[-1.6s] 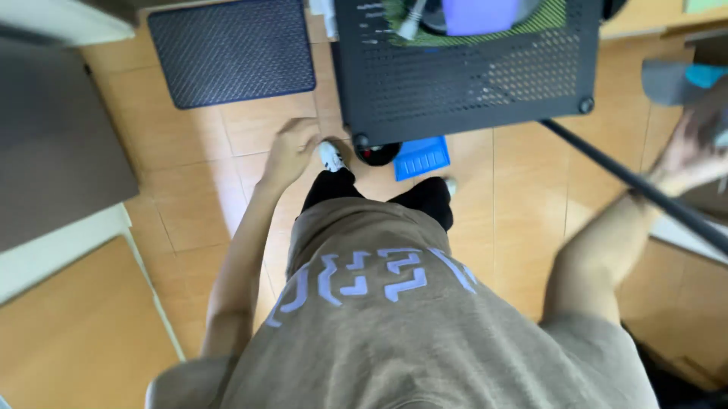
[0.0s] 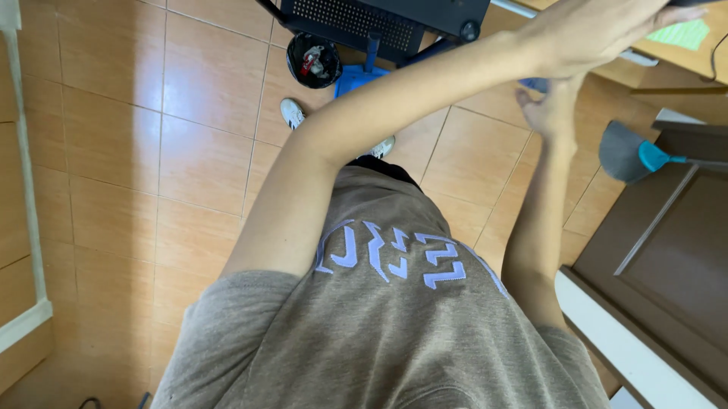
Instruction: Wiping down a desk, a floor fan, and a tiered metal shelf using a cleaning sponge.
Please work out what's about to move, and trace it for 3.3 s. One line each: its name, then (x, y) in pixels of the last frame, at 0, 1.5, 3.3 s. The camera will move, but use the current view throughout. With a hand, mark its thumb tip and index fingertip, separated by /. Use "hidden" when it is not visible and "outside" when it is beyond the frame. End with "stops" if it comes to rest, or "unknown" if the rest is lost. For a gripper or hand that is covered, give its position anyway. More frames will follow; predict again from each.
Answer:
gray sponge with blue cloth: (535, 84) (518, 20) outside
right hand: (529, 84)/(529, 61) (483, 53)/(494, 35) outside

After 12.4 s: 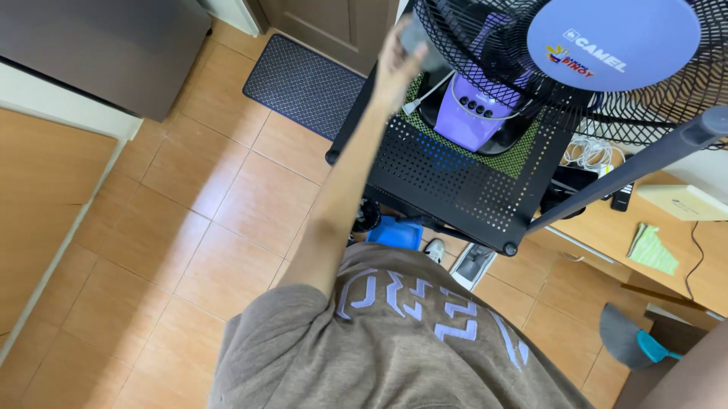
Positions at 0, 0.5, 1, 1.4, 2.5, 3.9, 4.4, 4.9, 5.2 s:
gray sponge with blue cloth: (419, 41) (401, 76) (386, 106) (418, 159) (422, 121) (448, 170) (406, 183) (410, 155) (383, 188)
fan power plug and cord: (411, 107) (411, 107) (411, 107) (411, 107) (391, 92) (397, 108) (421, 125) hidden hidden

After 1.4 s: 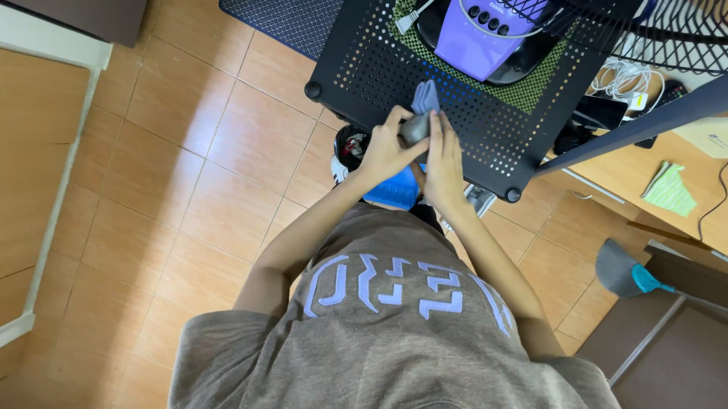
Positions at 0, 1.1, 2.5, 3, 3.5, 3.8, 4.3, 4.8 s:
gray sponge with blue cloth: (420, 117) (424, 62) (457, 125) (407, 144) (410, 109) (379, 152) (362, 160) (485, 179)
fan power plug and cord: (405, 23) (383, 26) (393, 48) (423, 66) hidden hidden hidden hidden
left hand: (427, 135)/(410, 117) (390, 41)/(389, 20) (387, 55)/(390, 33) (409, 84)/(411, 52) (338, 130)/(330, 109) (322, 136)/(327, 117) (331, 132)/(339, 120) (355, 140)/(357, 125)
right hand: (411, 159)/(435, 111) (421, 87)/(412, 51) (459, 165)/(459, 123) (426, 173)/(420, 138) (410, 147)/(416, 106) (389, 184)/(377, 148) (380, 185)/(377, 156) (468, 194)/(492, 183)

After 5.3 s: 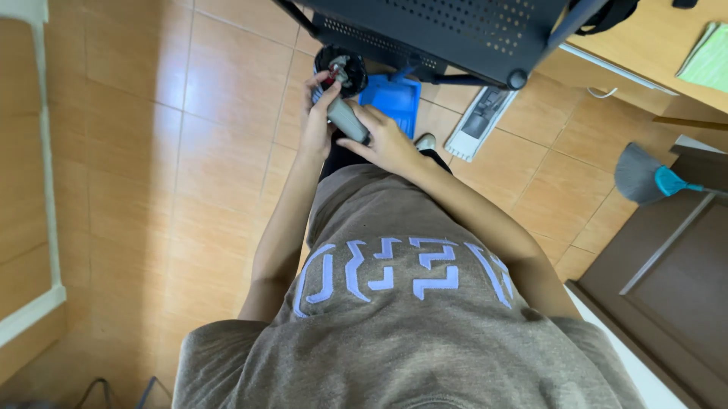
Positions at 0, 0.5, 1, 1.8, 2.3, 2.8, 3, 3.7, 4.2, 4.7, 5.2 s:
gray sponge with blue cloth: (345, 117) (322, 150) (307, 157) (314, 149) (439, 157) (504, 173) (511, 173) (528, 165) (533, 151) (536, 144) (517, 196)
flat mop with gray pole: (483, 116) (483, 116) (483, 116) (483, 116) (483, 116) (483, 116) (688, 138) outside outside (722, 166) (679, 156)
blue long-handled dustpan: (392, 102) (392, 102) (384, 32) (416, 95) (501, 129) (568, 149) (568, 149) (551, 155) (541, 120) (543, 111) (524, 121)
left hand: (334, 89)/(323, 74) (303, 129)/(293, 125) (298, 131)/(292, 126) (309, 94)/(318, 115) (480, 119)/(482, 112) (552, 162)/(563, 148) (556, 155)/(566, 138) (568, 130)/(559, 114) (554, 110)/(543, 98) (549, 101)/(527, 89) (538, 152)/(518, 139)
right hand: (341, 147)/(347, 104) (391, 43)/(409, 8) (410, 18)/(420, 3) (441, 99)/(440, 88) (543, 117)/(550, 110) (596, 157)/(607, 143) (665, 80)/(710, 48) outside (721, 128)/(724, 133) (654, 126)/(665, 125) (603, 81)/(619, 71)

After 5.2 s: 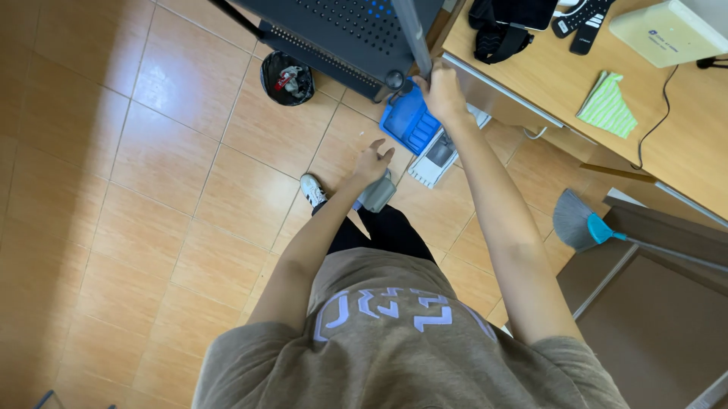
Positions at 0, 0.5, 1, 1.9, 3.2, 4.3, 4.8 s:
gray sponge with blue cloth: (377, 193) (364, 196) (353, 173) (187, 40) (484, 149) (426, 121) (433, 136)
flat mop with gray pole: (444, 145) (436, 149) (399, 122) (399, 122) (498, 106) (417, 76) (417, 76)
left hand: (392, 151)/(381, 139) (381, 143)/(374, 134) (338, 119)/(334, 108) (172, 57)/(166, 43) (494, 59)/(483, 40) (317, 155)/(315, 145) (268, 230)/(260, 231)
right hand: (414, 79)/(428, 72) (422, 108)/(442, 92) (346, 181)/(356, 148) (211, 49)/(224, 22) (485, 159)/(510, 146) (417, 131)/(434, 120) (423, 139)/(443, 134)

